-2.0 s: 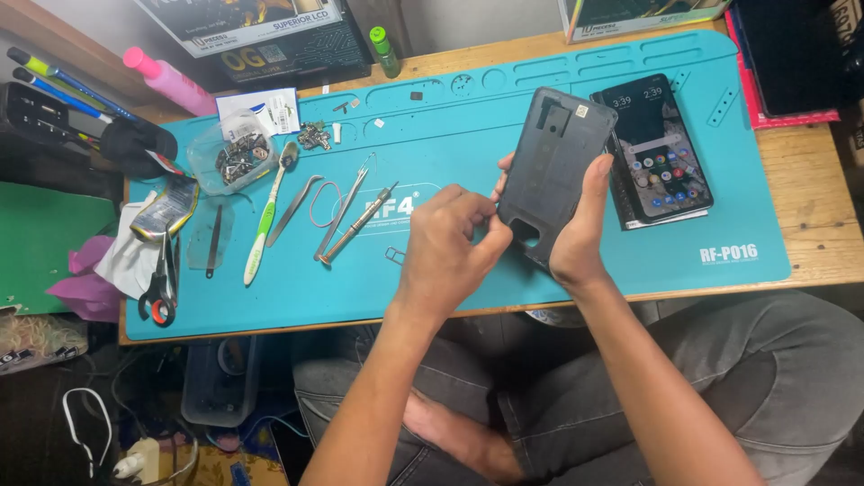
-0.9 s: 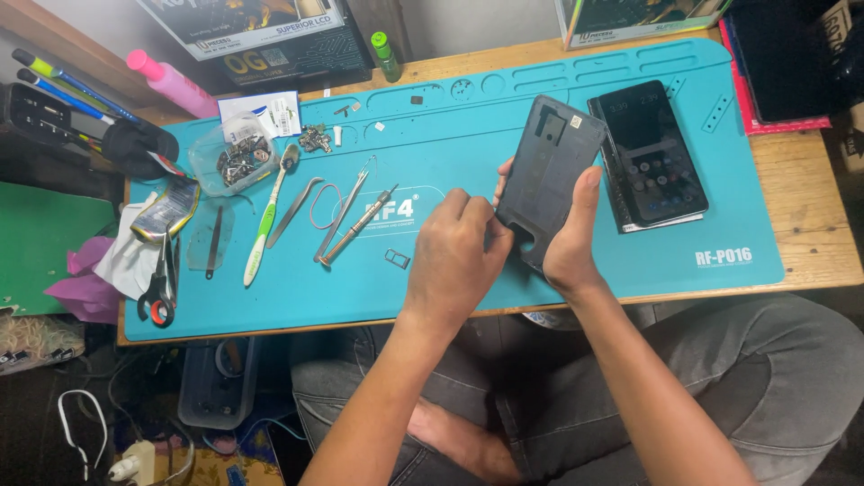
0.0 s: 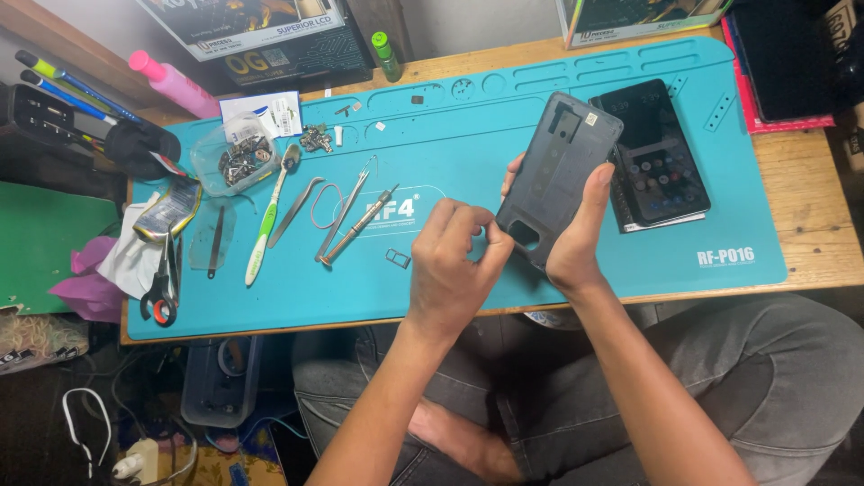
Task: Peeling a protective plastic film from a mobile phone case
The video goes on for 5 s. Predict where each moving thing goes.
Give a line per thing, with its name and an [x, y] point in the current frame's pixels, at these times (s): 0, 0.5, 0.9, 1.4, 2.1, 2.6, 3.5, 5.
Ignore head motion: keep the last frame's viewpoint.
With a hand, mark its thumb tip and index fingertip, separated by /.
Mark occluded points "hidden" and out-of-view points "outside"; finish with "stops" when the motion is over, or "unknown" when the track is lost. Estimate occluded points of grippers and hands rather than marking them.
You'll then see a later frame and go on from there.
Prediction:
dark gray phone back cover: [558, 181] [555, 179] [555, 180] [553, 181] [545, 180] [553, 182] [563, 177] [575, 176]
left hand: [488, 226]/[489, 231] [473, 209]/[482, 207] [490, 217]/[495, 214] [487, 219]/[488, 216] [485, 203]/[487, 208] [437, 199]/[432, 206] [472, 211]/[475, 206] [487, 215]/[495, 220]
right hand: [619, 168]/[507, 172] [616, 161]/[504, 168] [605, 166]/[501, 173] [608, 168]/[496, 174] [596, 172]/[498, 175] [616, 167]/[501, 175] [624, 162]/[506, 163] [642, 166]/[528, 163]

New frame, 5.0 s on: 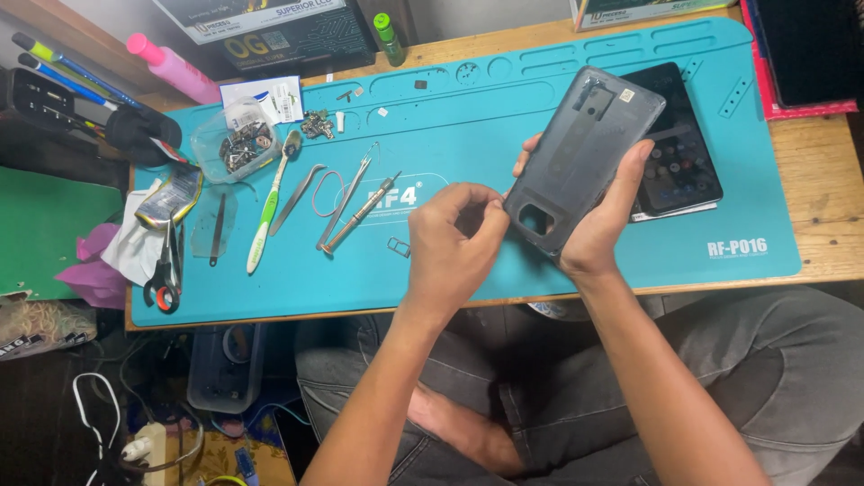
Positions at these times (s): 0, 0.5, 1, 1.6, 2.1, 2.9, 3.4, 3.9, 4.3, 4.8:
left hand: [492, 203]/[500, 208] [500, 207]/[502, 213] [497, 208]/[506, 213] [491, 212]/[495, 215] [471, 215]/[479, 216] [499, 209]/[500, 212] [497, 210]/[498, 208] [495, 207]/[505, 210] [501, 213]/[496, 220] [495, 205]/[508, 219]
right hand: [654, 152]/[535, 149] [649, 157]/[534, 148] [652, 154]/[541, 143] [646, 161]/[525, 154] [653, 159]/[543, 145] [643, 161]/[540, 152] [635, 168]/[533, 150] [664, 152]/[547, 142] stops

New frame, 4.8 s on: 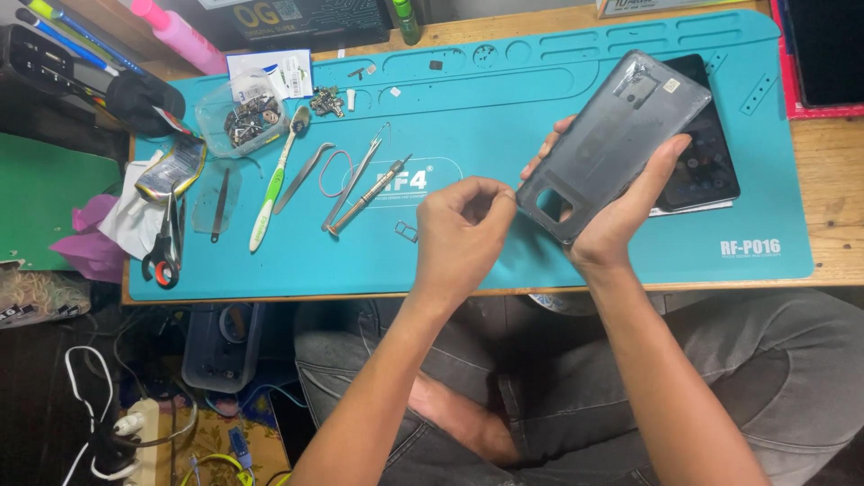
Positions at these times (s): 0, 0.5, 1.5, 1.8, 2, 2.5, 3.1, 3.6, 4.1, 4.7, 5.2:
dark gray phone back cover: [612, 149] [609, 148] [585, 175] [577, 184] [568, 188] [576, 179] [560, 198] [563, 189] [576, 186] [574, 183] [563, 194]
left hand: [505, 195]/[518, 210] [463, 200]/[454, 205] [472, 184]/[486, 183] [466, 185]/[467, 198] [458, 185]/[459, 200] [483, 184]/[489, 183] [460, 184]/[461, 193] [435, 177]/[440, 188] [464, 181]/[473, 191] [456, 175]/[468, 182] [459, 184]/[459, 191]
right hand: [686, 144]/[566, 129] [686, 140]/[561, 130] [516, 165]/[518, 129] [511, 172]/[516, 144] [499, 177]/[503, 151] [505, 171]/[513, 138] [496, 180]/[498, 153] [495, 170]/[495, 152] [507, 170]/[513, 156] [505, 171]/[508, 157] [493, 182]/[495, 172]

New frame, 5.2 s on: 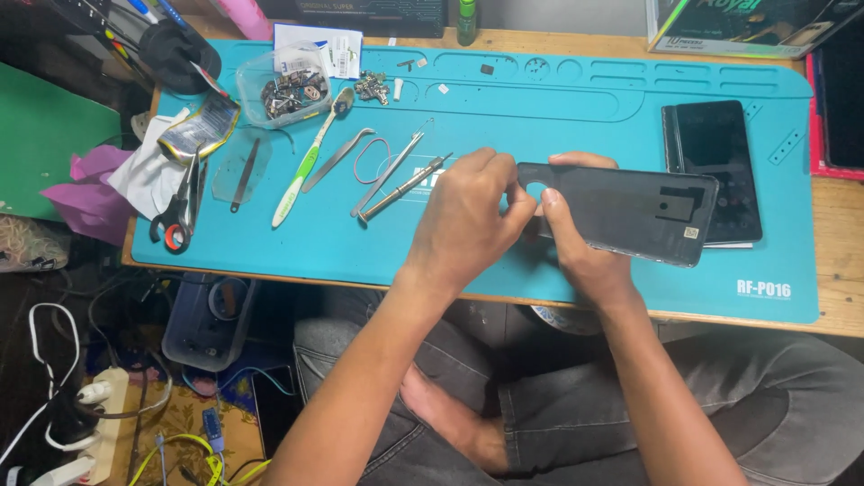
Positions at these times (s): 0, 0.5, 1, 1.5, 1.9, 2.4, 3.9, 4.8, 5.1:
dark gray phone back cover: [617, 212] [647, 193] [650, 193] [646, 194] [633, 203] [636, 199] [646, 197] stops
left hand: [510, 187]/[510, 194] [471, 172]/[480, 198] [468, 184]/[471, 198] [524, 189]/[531, 193] [521, 195]/[522, 204] [517, 197]/[526, 207] [509, 194]/[518, 200] [523, 196]/[525, 203] [529, 199]/[534, 206]
right hand: [547, 190]/[550, 181] [580, 170]/[591, 139] [590, 168]/[600, 139] [589, 170]/[598, 139] [564, 176]/[572, 157] [571, 175]/[575, 156] [576, 166]/[591, 142] [572, 172]/[575, 165] [582, 172]/[587, 162]

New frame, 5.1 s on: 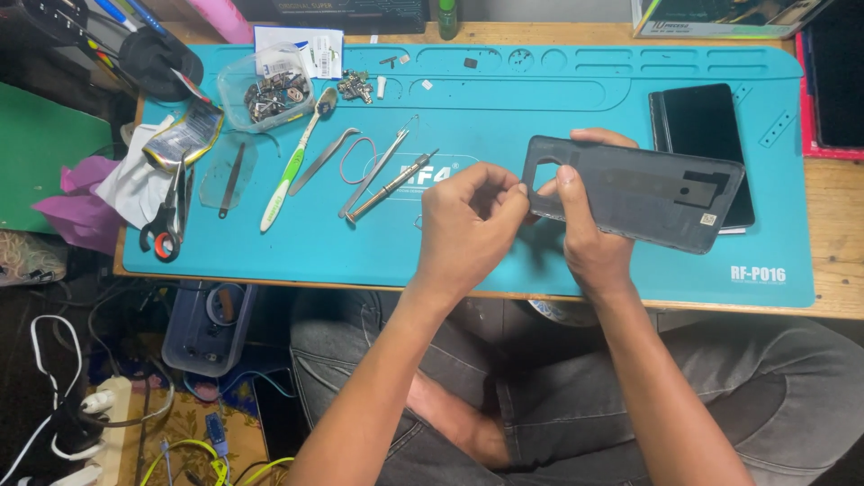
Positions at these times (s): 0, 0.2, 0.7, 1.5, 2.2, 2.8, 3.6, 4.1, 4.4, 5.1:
dark gray phone back cover: [632, 193] [624, 200] [636, 188] [582, 216] [611, 249] [636, 238] [588, 245] [605, 247] [607, 244] [599, 242]
left hand: [515, 193]/[520, 201] [508, 194]/[509, 200] [507, 204]/[506, 205] [493, 153]/[498, 168] [525, 186]/[523, 193] [546, 160]/[553, 173] [516, 162]/[524, 175] [534, 184]/[531, 184] [536, 173]/[546, 180] [527, 173]/[535, 179]
right hand: [567, 164]/[572, 154] [554, 170]/[555, 162] [577, 158]/[585, 128] [779, 198]/[538, 196] [619, 184]/[544, 199] [662, 158]/[568, 165] [618, 186]/[544, 186] [623, 191]/[555, 193] [634, 189]/[558, 184] [612, 186]/[550, 182]

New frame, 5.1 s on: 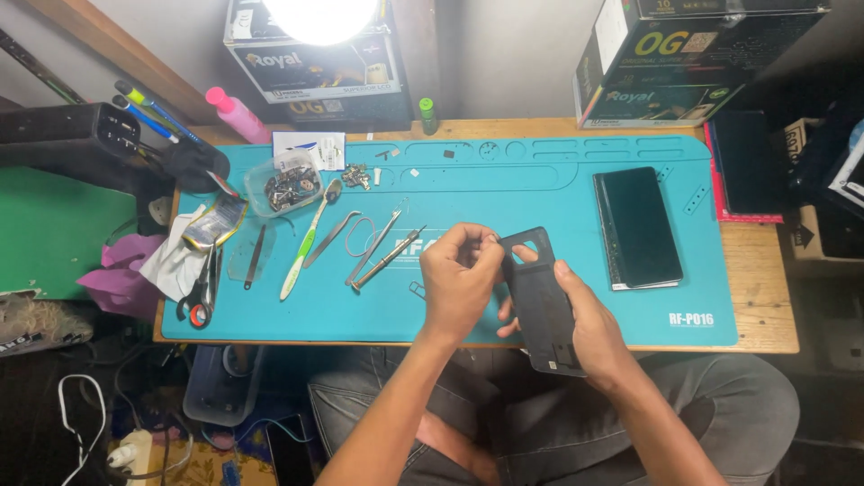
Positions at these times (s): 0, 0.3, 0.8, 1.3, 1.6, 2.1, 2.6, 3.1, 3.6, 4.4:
dark gray phone back cover: [545, 302] [537, 300] [564, 284] [573, 293] [570, 297] [553, 300] [546, 302] stops
left hand: [490, 248]/[497, 252] [478, 248]/[485, 254] [482, 262]/[487, 268] [455, 256]/[456, 259] [455, 247]/[462, 254] [509, 244]/[520, 253] [492, 251]/[503, 258] [490, 248]/[495, 258] [506, 242]/[508, 245] [494, 247]/[509, 245]
right hand: [548, 263]/[509, 254] [550, 259]/[506, 247] [589, 241]/[546, 224] [605, 255]/[555, 235] [604, 259]/[553, 237] [580, 262]/[527, 241] [568, 258]/[518, 243] [557, 268]/[517, 253] [570, 259]/[526, 242] [559, 263]/[518, 249]

